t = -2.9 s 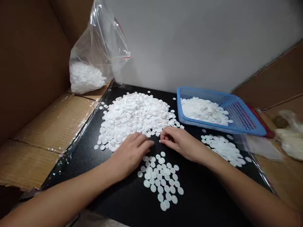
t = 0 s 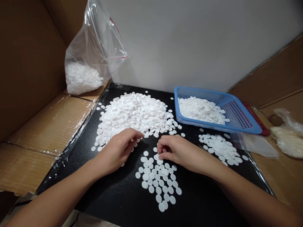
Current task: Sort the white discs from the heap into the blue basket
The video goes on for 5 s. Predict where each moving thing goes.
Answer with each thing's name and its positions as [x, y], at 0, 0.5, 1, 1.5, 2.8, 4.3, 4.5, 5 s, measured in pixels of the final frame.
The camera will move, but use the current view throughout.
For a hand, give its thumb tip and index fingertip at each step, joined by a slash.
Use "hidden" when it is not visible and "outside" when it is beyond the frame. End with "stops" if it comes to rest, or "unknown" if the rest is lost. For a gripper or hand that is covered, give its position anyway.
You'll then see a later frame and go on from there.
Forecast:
white disc: hidden hidden hidden hidden hidden [147, 144] [148, 148] [144, 151]
left hand: [135, 140]/[142, 139] [130, 163]/[127, 161] [130, 162]/[125, 163] [141, 156]/[150, 164] [142, 146]/[145, 147] [140, 145]/[144, 142] [135, 147]/[142, 145] [150, 149]/[142, 156]
right hand: [159, 156]/[163, 157] [159, 142]/[156, 147] [159, 137]/[159, 140] [157, 142]/[159, 146] [159, 142]/[163, 145] [152, 143]/[149, 147] [154, 153]/[147, 153] [147, 149]/[147, 152]

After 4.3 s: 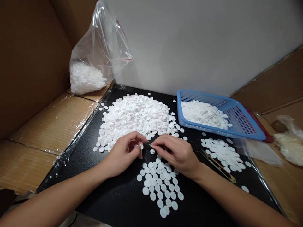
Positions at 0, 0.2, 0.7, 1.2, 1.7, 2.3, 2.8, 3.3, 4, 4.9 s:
white disc: [151, 146] [151, 150] [148, 153] [148, 153] [150, 153] [149, 156] hidden hidden hidden hidden
white disc: hidden hidden hidden hidden hidden hidden hidden hidden [145, 138] [154, 148]
left hand: [143, 147]/[147, 144] [138, 149]/[145, 147] [154, 151]/[145, 158] [154, 153]/[147, 160] [150, 159]/[141, 170] [151, 173]/[138, 178] unknown
right hand: [155, 145]/[152, 149] [157, 156]/[150, 155] [150, 151]/[150, 154] [148, 151]/[152, 156] [148, 150]/[153, 156] [148, 153]/[153, 161] [220, 148]/[220, 153] [169, 145]/[163, 146] [163, 150]/[165, 155] [156, 148]/[155, 150]

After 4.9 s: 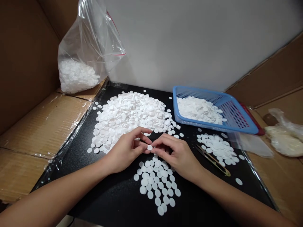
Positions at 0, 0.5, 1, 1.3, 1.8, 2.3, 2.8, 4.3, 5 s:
white disc: hidden hidden hidden hidden hidden hidden hidden [182, 166] [186, 158]
left hand: [149, 146]/[152, 133] [144, 147]/[151, 136] [145, 145]/[155, 133] [146, 145]/[160, 133] [122, 114]/[123, 113] [129, 129]/[134, 130] [127, 161]/[141, 151] [164, 168]/[171, 147] [149, 153]/[165, 142]
right hand: [152, 147]/[151, 149] [164, 141]/[158, 145] [161, 142]/[154, 144] [162, 139]/[157, 143] [160, 141]/[149, 139] [166, 140]/[167, 143] [184, 141]/[178, 142] [203, 170]/[184, 150] [172, 158]/[169, 161]

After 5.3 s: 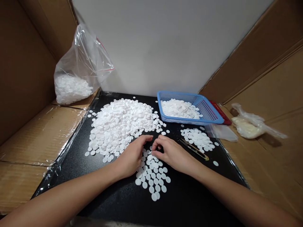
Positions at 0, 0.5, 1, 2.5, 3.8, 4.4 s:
white disc: [174, 147] [176, 141] hidden hidden hidden hidden
left hand: [139, 154]/[153, 138] [154, 152]/[162, 147] [169, 222]/[182, 193] [132, 148]/[138, 148] [138, 144]/[142, 141] [138, 144]/[139, 147]
right hand: [153, 151]/[153, 152] [175, 139]/[179, 141] [179, 165]/[165, 152] [145, 142]/[145, 147] [154, 138]/[150, 140] [150, 139]/[145, 143]

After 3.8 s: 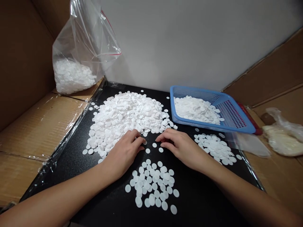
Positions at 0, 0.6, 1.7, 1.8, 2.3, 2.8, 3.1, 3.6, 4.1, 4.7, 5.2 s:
left hand: [142, 146]/[146, 143] [142, 146]/[142, 150] [136, 137]/[135, 137] [138, 137]/[136, 138] [139, 149]/[139, 148] [136, 147]/[140, 146] [139, 146]/[141, 143] [139, 152]/[139, 152] [132, 143]/[143, 141] [133, 143]/[137, 144] [132, 147]/[142, 147]
right hand: [161, 141]/[156, 143] [157, 142]/[149, 146] [148, 146]/[152, 150] [148, 137]/[149, 139] [153, 148]/[154, 153] [153, 144]/[152, 147] [149, 146]/[148, 145] [155, 140]/[157, 145] [153, 145]/[155, 149] [148, 147]/[147, 150] [159, 138]/[152, 142]

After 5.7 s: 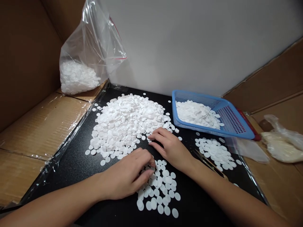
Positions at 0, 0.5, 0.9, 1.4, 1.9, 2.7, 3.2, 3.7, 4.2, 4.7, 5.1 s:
left hand: [150, 171]/[154, 171] [139, 155]/[144, 156] [137, 155]/[142, 153] [142, 160]/[155, 154] [144, 159]/[150, 159] [153, 158]/[156, 149] [144, 151]/[149, 145] [139, 149]/[144, 152] [139, 153]/[144, 157] [142, 161]/[148, 164] [144, 161]/[149, 163]
right hand: [152, 141]/[148, 141] [151, 143]/[149, 145] [152, 151]/[154, 158] [159, 146]/[161, 148] [157, 145]/[160, 149] [161, 152]/[164, 154] [163, 146]/[162, 148] [160, 144]/[160, 147] [155, 142]/[152, 145] [158, 140]/[150, 144] [162, 139]/[157, 142]

